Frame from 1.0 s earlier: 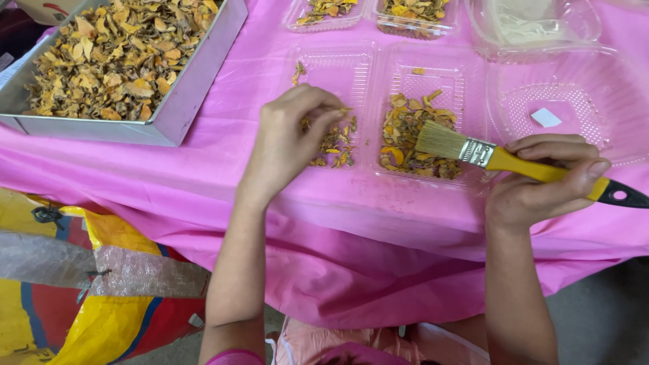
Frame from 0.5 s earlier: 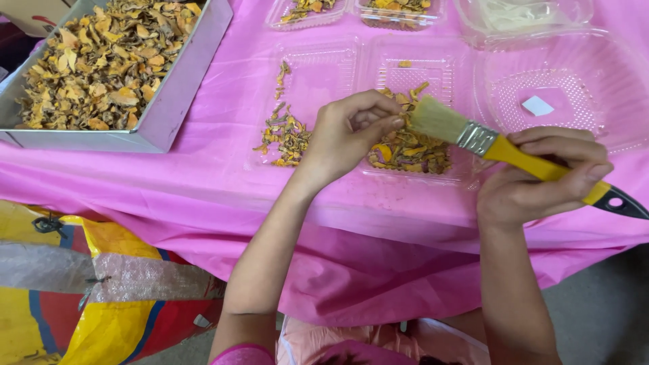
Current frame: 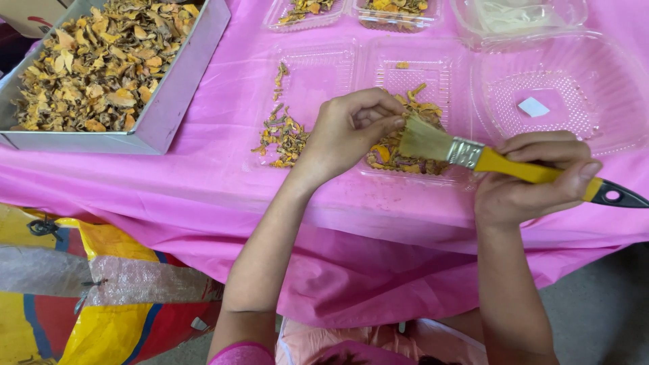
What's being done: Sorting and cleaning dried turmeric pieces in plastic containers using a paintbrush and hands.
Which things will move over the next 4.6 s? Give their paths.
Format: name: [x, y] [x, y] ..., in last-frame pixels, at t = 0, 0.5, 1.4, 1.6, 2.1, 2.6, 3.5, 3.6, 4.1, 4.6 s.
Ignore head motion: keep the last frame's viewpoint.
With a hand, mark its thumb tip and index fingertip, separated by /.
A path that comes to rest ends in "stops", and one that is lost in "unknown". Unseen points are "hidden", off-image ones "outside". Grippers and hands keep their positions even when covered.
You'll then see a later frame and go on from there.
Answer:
yellow-handled paintbrush: [510, 167] [532, 167] [530, 172] [566, 155] [500, 161] [536, 157] [365, 159] [384, 155] [388, 163] [400, 157]
clear hinged plastic container with turmeric pieces: [360, 109] [360, 109] [360, 109] [360, 109] [360, 109] [360, 109] [343, 100] [345, 108] [361, 113] [357, 112]
small dried turmeric piece: [406, 116] [415, 102] hidden hidden hidden hidden hidden hidden hidden hidden
left hand: [401, 124]/[404, 118] [410, 108]/[413, 109] [251, 146]/[257, 142] [238, 156]/[241, 156] [210, 206]/[214, 201] [288, 231]/[296, 231] [369, 270]/[359, 280] [368, 270]/[358, 281] [370, 272]/[361, 284] [286, 173]/[284, 169]
right hand: [595, 171]/[529, 160] [620, 187]/[562, 163] [620, 193]/[561, 168] [628, 181]/[596, 163] [562, 152]/[519, 153] [606, 161]/[563, 156] [356, 162]/[348, 150] [379, 157]/[373, 152] [382, 167]/[377, 155] [391, 151]/[386, 146]

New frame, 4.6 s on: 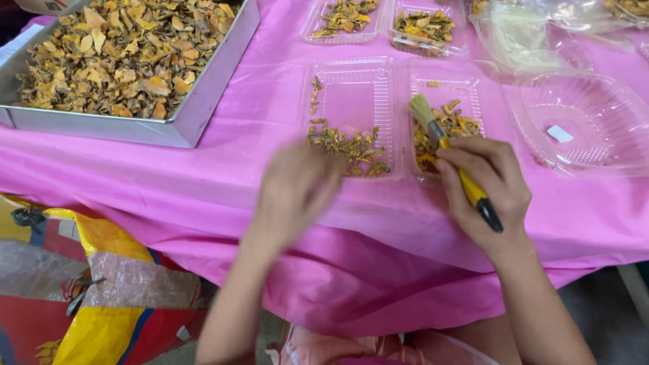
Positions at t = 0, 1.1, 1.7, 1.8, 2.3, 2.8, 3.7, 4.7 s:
yellow-handled paintbrush: [455, 164] [563, 153] [605, 181] [592, 197] outside outside [527, 176] [516, 144]
small dried turmeric piece: hidden hidden [469, 143] [480, 152] [500, 154] hidden hidden hidden
left hand: [339, 171]/[335, 168] [423, 119]/[431, 114] [456, 148]/[465, 141] [471, 156]/[477, 149] [494, 160]/[497, 153] [479, 113]/[480, 108] [386, 297]/[380, 295] [388, 297]/[382, 297]
right hand: [447, 158]/[442, 153] [629, 129]/[562, 136] outside/[593, 166] outside/[579, 175] outside/[630, 197] outside [525, 186]/[542, 174] [519, 153]/[543, 122]

